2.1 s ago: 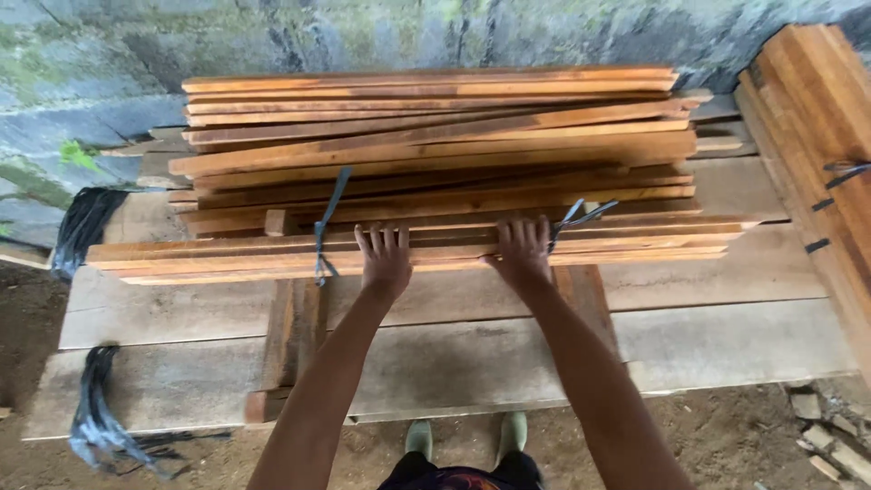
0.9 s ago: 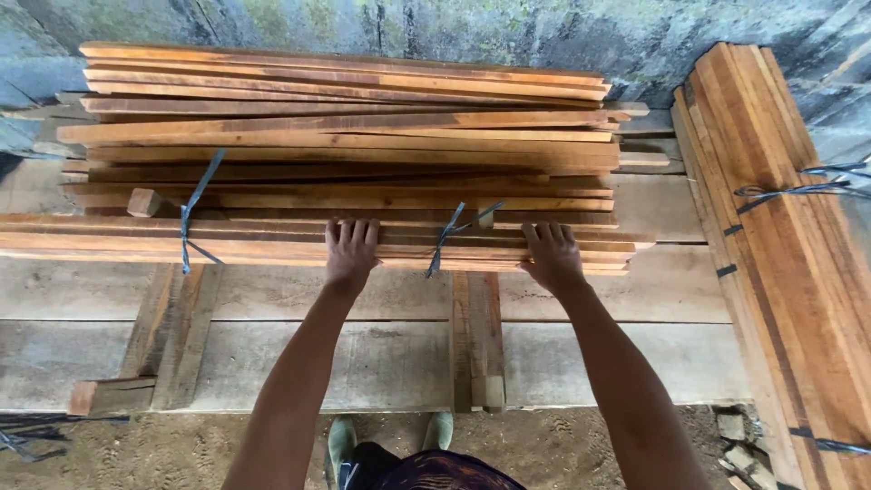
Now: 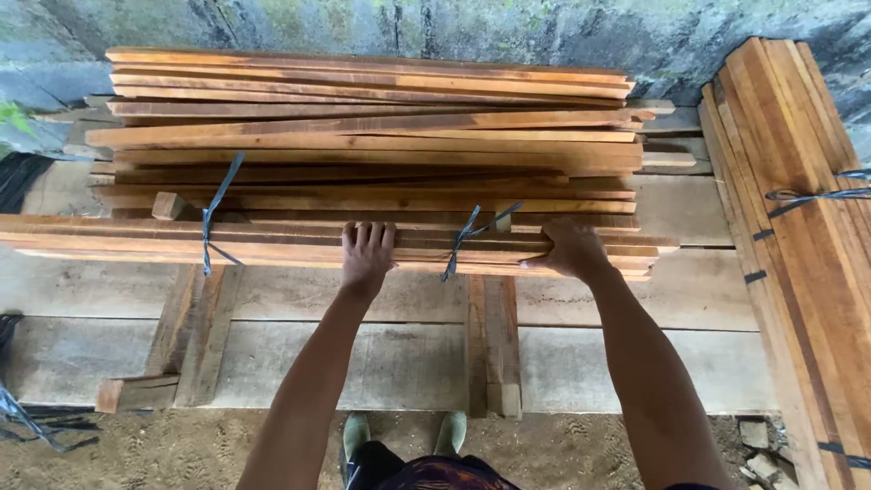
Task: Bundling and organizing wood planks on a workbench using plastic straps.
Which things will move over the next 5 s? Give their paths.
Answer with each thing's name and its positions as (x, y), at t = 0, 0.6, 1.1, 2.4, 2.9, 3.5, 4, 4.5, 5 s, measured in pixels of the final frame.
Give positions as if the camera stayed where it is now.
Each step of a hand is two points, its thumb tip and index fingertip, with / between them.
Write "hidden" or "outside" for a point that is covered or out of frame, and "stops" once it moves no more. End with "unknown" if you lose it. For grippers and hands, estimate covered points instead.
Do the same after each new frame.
strapped bundle of wood planks: (327, 246) (325, 248) (315, 247) (334, 253) (328, 288) (325, 272) (324, 273) (336, 274) (342, 276)
left hand: (387, 268)/(388, 226) (390, 255)/(393, 228) (297, 267)/(299, 224) (303, 263)/(299, 225) (292, 302)/(288, 267) (309, 271)/(300, 237) (306, 254)/(303, 236) (306, 281)/(299, 260) (272, 295)/(287, 305)
right hand: (524, 269)/(545, 242) (474, 284)/(505, 219) (415, 276)/(420, 218) (384, 269)/(396, 240) (377, 307)/(391, 280) (372, 272)/(388, 237) (371, 275)/(384, 238) (379, 266)/(397, 242) (363, 244)/(400, 265)

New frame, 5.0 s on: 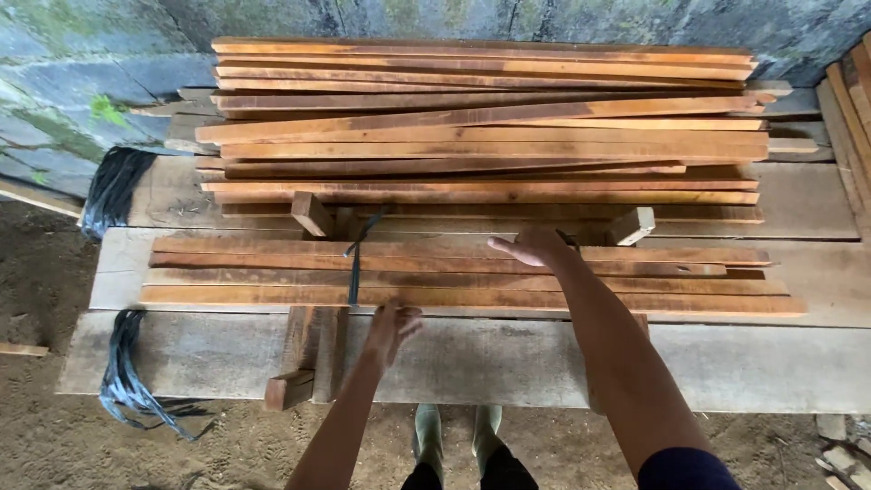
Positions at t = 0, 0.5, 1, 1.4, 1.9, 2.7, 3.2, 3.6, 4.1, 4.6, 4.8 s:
strapped bundle of wood planks: (465, 275) (471, 288) (523, 257) (729, 313) outside outside outside outside outside outside outside
left hand: (395, 292)/(402, 300) (395, 294)/(400, 300) (422, 248)/(423, 233) (584, 244)/(568, 227) outside/(814, 276) outside outside outside outside outside outside
right hand: (491, 243)/(524, 264) (508, 263)/(538, 281) (624, 273)/(680, 262) outside outside outside outside outside outside outside outside

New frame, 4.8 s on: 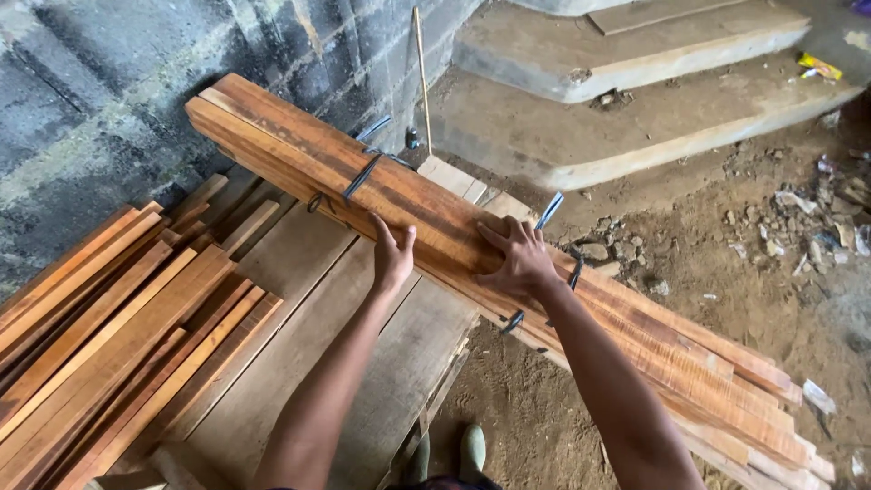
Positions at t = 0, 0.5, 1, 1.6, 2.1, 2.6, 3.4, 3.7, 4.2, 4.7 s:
strapped bundle of wood planks: (446, 234) (447, 221) (455, 234) (456, 235) (454, 233) (441, 214) stops
left hand: (414, 230)/(372, 214) (414, 220)/(371, 201) (450, 235)/(423, 207) (446, 239)/(431, 209) (442, 241)/(441, 215) (436, 297)/(430, 263) outside outside outside outside
right hand: (470, 284)/(478, 226) (465, 283)/(475, 222) (476, 240)/(510, 216) (467, 259)/(480, 225) (469, 250)/(478, 217) (461, 271)/(475, 227) outside outside outside outside

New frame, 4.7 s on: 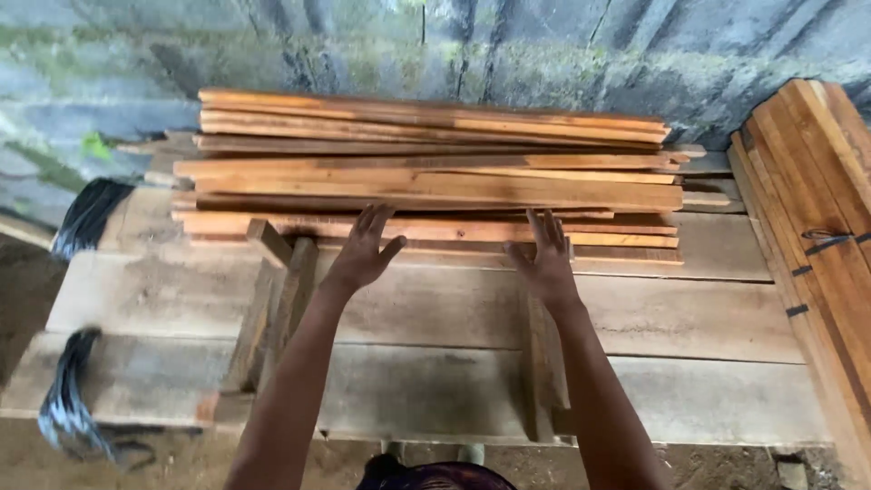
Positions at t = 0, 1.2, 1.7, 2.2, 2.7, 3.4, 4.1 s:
wood plank with dark patch: (425, 163) (425, 163) (425, 163) (410, 135) (414, 145) stops
light orange wood plank: (435, 181) (435, 181) (435, 181) (435, 181) (429, 181) (429, 194) (424, 217)
left hand: (406, 240)/(393, 208) (377, 206)/(374, 182) (369, 179)/(364, 154) (343, 130)/(345, 111) (366, 195)/(361, 171) (356, 196)/(352, 182) (354, 229)/(330, 203)
right hand: (504, 244)/(526, 205) (478, 200)/(491, 175) (482, 172)/(490, 145) (497, 142)/(498, 123) (474, 189)/(481, 171) (485, 203)/(493, 190) (517, 216)/(515, 217)

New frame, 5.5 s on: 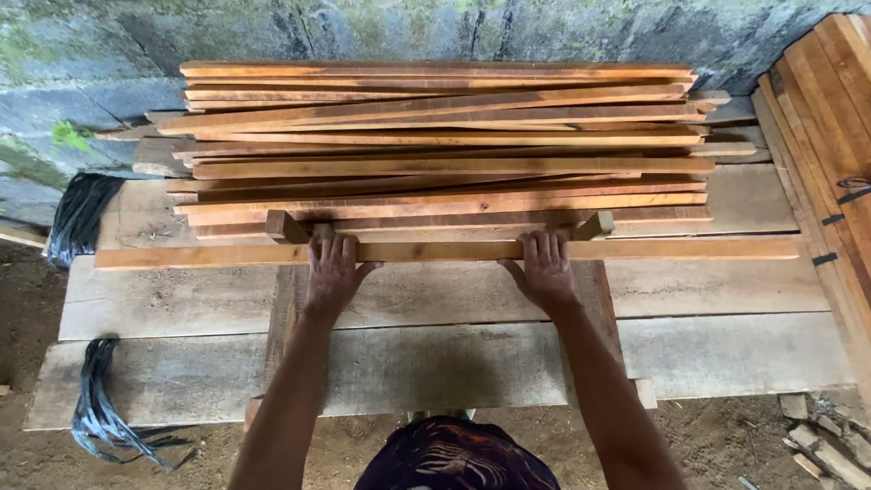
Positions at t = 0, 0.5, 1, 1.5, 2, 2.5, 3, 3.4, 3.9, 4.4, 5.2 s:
light orange wood plank: (446, 252) (439, 266) (436, 262) (438, 255) (439, 257) (438, 259) stops
left hand: (383, 263)/(355, 243) (380, 281)/(364, 261) (385, 270)/(368, 258) (388, 259)/(366, 249) (391, 263)/(371, 254) (389, 265)/(380, 249) (399, 274)/(394, 265) (412, 264)/(414, 261) (366, 270)/(358, 258) stops
right hand: (501, 260)/(522, 237) (490, 279)/(501, 255) (485, 261)/(496, 255) (482, 250)/(502, 252) (482, 263)/(501, 250) (482, 266)/(499, 250) (472, 266)/(478, 254) (457, 263)/(461, 262) (519, 273)/(531, 257) (515, 282)/(530, 251) (518, 272)/(526, 252)

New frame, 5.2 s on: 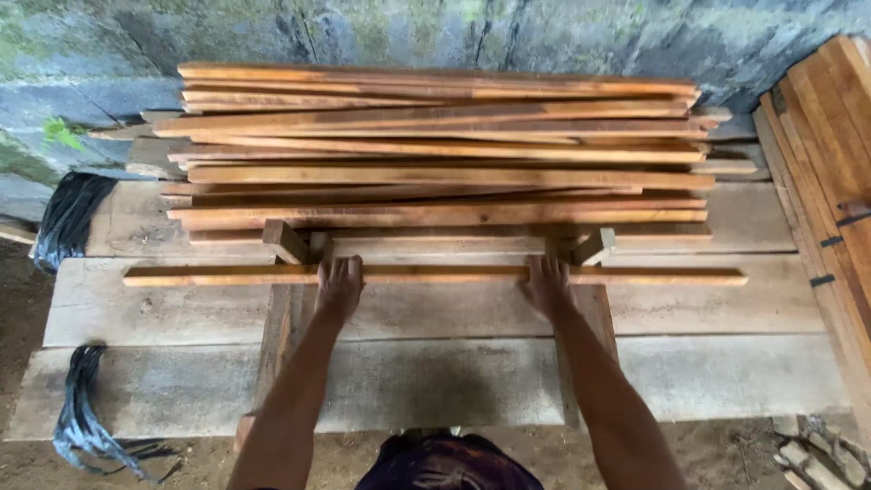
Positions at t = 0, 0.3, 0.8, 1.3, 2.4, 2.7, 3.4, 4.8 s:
tan wood plank: (449, 176) (449, 176) (449, 176) (449, 176) (449, 176) (449, 176) (440, 150) (452, 200)
left hand: (363, 285)/(358, 264) (374, 288)/(362, 264) (428, 273)/(421, 266) (380, 264)/(363, 270) (375, 249)/(361, 256) (370, 229)/(360, 227) (370, 181)/(363, 154) (347, 196)/(342, 185)
right hand: (518, 282)/(527, 262) (509, 285)/(520, 266) (440, 273)/(449, 269) (529, 272)/(525, 268) (517, 255)/(523, 258) (518, 244)/(527, 231) (499, 177)/(504, 149) (546, 212)/(552, 195)

